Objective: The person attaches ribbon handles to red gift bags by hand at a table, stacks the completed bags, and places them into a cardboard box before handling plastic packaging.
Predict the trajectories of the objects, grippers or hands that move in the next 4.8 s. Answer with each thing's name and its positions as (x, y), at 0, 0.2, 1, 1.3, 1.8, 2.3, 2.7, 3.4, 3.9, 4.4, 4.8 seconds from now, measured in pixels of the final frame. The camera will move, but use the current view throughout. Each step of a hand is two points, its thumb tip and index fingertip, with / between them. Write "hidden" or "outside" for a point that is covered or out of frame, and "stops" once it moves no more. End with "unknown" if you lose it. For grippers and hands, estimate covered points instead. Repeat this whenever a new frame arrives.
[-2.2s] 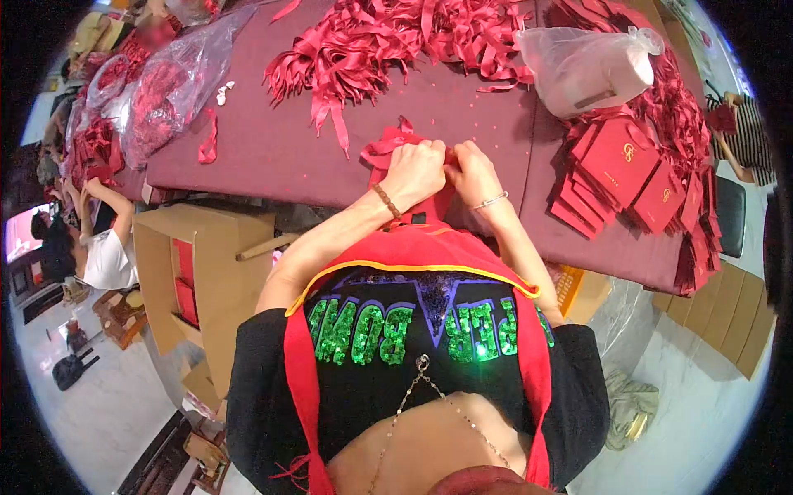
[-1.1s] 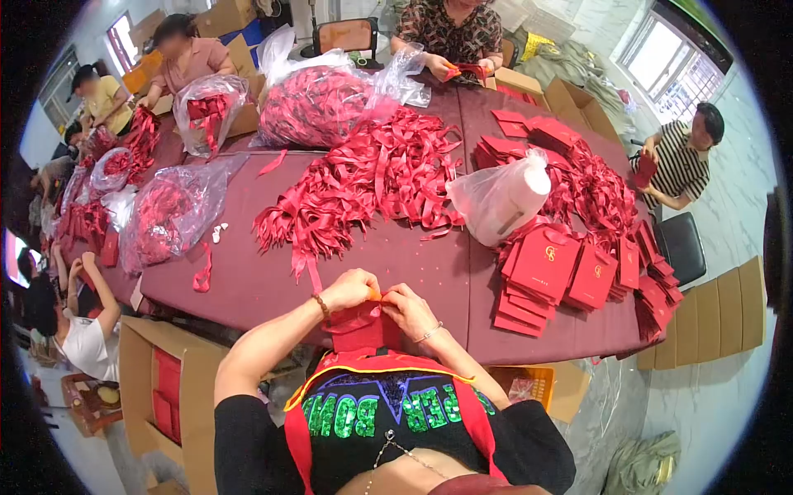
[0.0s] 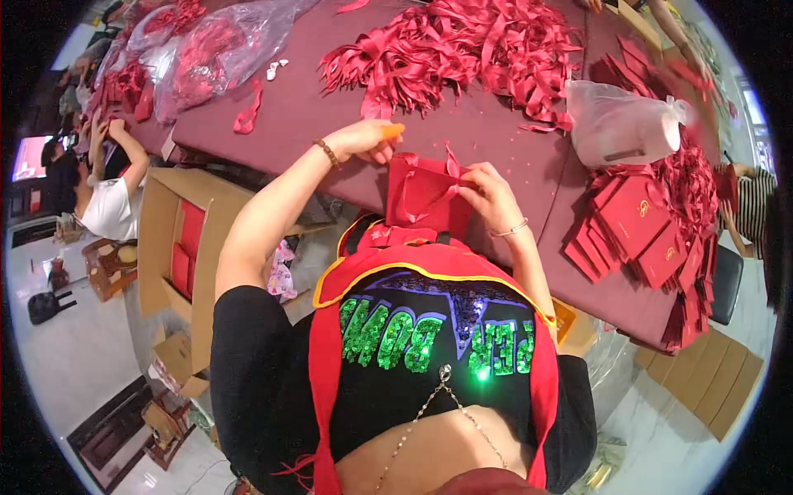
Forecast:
red gift bag with gold logo: (426, 196) (428, 197) (448, 190) (467, 186) (474, 191) (462, 206) (470, 204) (471, 206) stops
orange-handled threading tool: (392, 131) (421, 133) (402, 94) (443, 156) (386, 156) (375, 173) (446, 178) hidden hidden (463, 178) (462, 177)
red satin ribbon: hidden hidden hidden (386, 130) (375, 123) (377, 130) (384, 135) (390, 142) stops
left hand: (401, 131)/(403, 145) (431, 133)/(435, 145) (416, 94)/(433, 98) (437, 145)/(443, 140) (381, 159)/(390, 149) (385, 170)/(390, 163) (448, 175)/(448, 169) (459, 176)/(454, 172) stops
right hand: (461, 190)/(463, 181) (463, 190)/(464, 183) (476, 185)/(492, 154) (489, 167)/(502, 147) (501, 182)/(509, 175) (464, 175)/(475, 161) (476, 172)/(472, 168) unknown

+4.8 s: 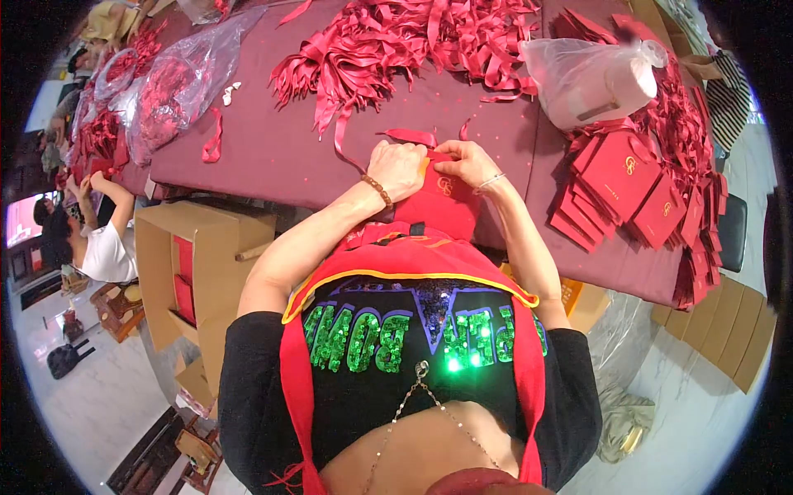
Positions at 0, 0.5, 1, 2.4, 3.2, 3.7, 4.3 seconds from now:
red gift bag with gold logo: (437, 198) (438, 200) (439, 196) (438, 204) (427, 198) (425, 199) (419, 202)
red satin ribbon: (341, 147) (348, 142) (352, 136) (354, 141) (375, 181) (375, 181) (369, 186)
right hand: (437, 169)/(435, 155) (437, 167)/(433, 154) (438, 168)/(435, 154) (436, 168)/(432, 153) (433, 173)/(433, 161) (427, 177)/(423, 166) (422, 175)/(420, 164)

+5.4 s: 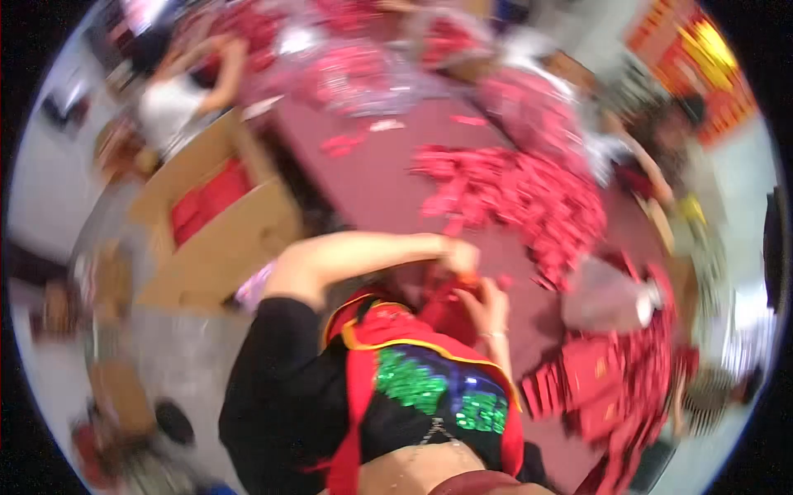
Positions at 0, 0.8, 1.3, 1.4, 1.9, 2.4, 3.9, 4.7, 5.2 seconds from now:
red gift bag with gold logo: (451, 309) (465, 293) (391, 253) (383, 255) (394, 255) (396, 250) (410, 226) (401, 234) (399, 231)
orange-handled threading tool: (468, 278) (483, 256) (427, 219) (421, 222) (424, 222) (439, 225) (427, 199) (362, 118) (402, 116)
red satin ribbon: hidden (449, 261) hidden hidden hidden hidden hidden (398, 149) (406, 152)
left hand: (457, 285)/(456, 280) (481, 266)/(475, 269) (423, 229)/(418, 231) (422, 235)/(418, 235) (422, 230)/(418, 234) (440, 233)/(437, 237) (435, 204)/(442, 205) (370, 127)/(402, 130) (410, 116)/(424, 126)
right hand: (461, 292)/(473, 289) (477, 276)/(487, 274) (408, 228)/(422, 231) (407, 234)/(421, 237) (403, 230)/(416, 230) (407, 237)/(417, 239) (433, 249)/(440, 253) (433, 240)/(438, 244) (427, 236)/(434, 242)

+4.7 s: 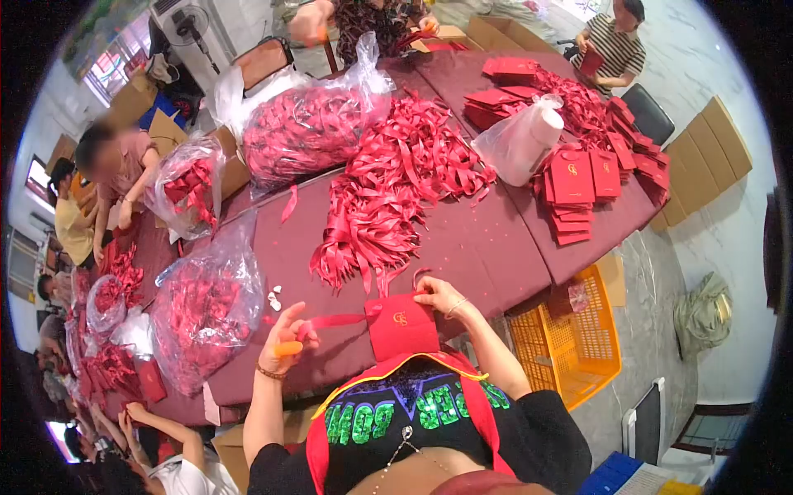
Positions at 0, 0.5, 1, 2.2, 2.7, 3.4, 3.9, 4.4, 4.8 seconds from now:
red gift bag with gold logo: (401, 327) (401, 327) (398, 328) (396, 342) (399, 350) (397, 345) (393, 339) (392, 302) (370, 285)
orange-handled threading tool: (289, 349) (299, 307) (336, 315) (400, 326) (409, 327) (400, 330) (384, 319) (344, 317) (340, 462)
red satin ribbon: (332, 321) (346, 316) (359, 315) hidden hidden hidden hidden hidden hidden
left hand: (305, 346)/(307, 306) (303, 299)/(314, 286) (346, 310)/(348, 276) (407, 318)/(411, 312) (417, 325)/(420, 319) (405, 327)/(409, 319) (389, 315)/(391, 307) (342, 321)/(338, 314) (338, 465)/(335, 464)
right hand: (416, 299)/(421, 294) (413, 305)/(419, 299) (409, 303)/(411, 297) (412, 317)/(418, 310) (417, 319)/(421, 314) (413, 325)/(418, 316) (404, 313)/(411, 308) (403, 289)/(410, 285) (369, 301)/(370, 292)

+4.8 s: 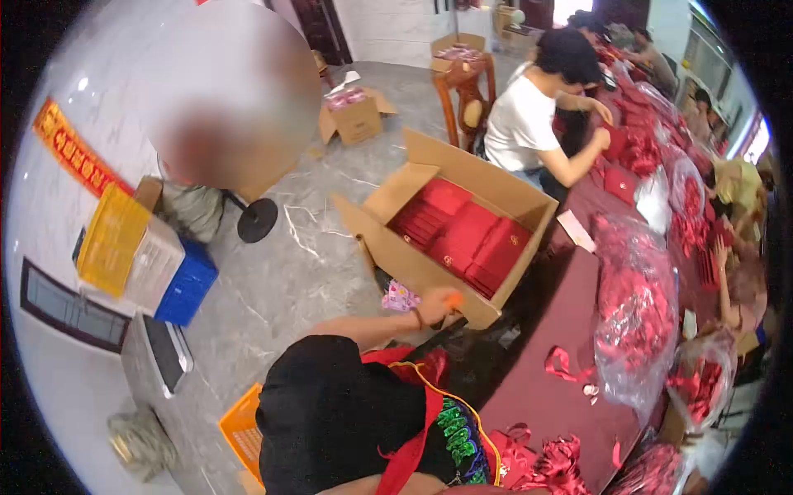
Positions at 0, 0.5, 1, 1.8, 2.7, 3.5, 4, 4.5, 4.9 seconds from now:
red gift bag with gold logo: (514, 455) (508, 470) (495, 465) stops
orange-handled threading tool: (454, 301) (448, 128) (552, 438) (501, 425) (498, 426) (482, 461) (468, 474) (489, 442) (492, 435)
left hand: (453, 296)/(455, 293) (446, 128)/(461, 130) (559, 438)/(540, 464) (506, 431)/(494, 442) (502, 430)/(497, 438) (482, 465)/(473, 470) (468, 481)/(458, 482) (490, 449)/(483, 454) (495, 441)/(491, 446)
right hand: (513, 461)/(515, 465) (519, 431)/(523, 430) outside outside outside (256, 487)/outside (252, 471)/(261, 481) outside (497, 471)/(513, 484)

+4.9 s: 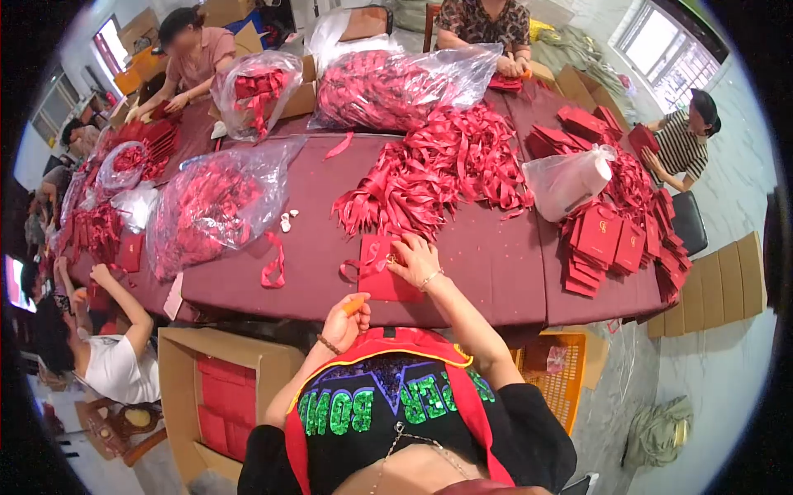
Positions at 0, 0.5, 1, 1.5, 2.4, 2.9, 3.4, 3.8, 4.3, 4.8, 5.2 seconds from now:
red gift bag with gold logo: (390, 270) (389, 295) (378, 290) (337, 316) (262, 444) (293, 463) outside outside outside outside outside
orange-handled threading tool: (354, 304) (358, 297) (362, 338) (335, 363) (284, 477) (322, 489) outside outside outside outside hidden
red satin ribbon: (356, 266) (351, 280) (347, 294) (309, 313) (244, 454) (283, 480) outside outside outside hidden hidden
left hand: (358, 298)/(367, 296) (362, 290)/(366, 288) (364, 332)/(355, 326) (335, 361)/(321, 356) (278, 476)/(278, 470) (313, 491)/(307, 487) outside outside outside outside outside
right hand: (392, 266)/(397, 240) (392, 270)/(397, 259) (372, 267)/(369, 263) (328, 298)/(326, 296) (237, 450)/(234, 444) (264, 459)/(254, 458) outside outside outside outside unknown

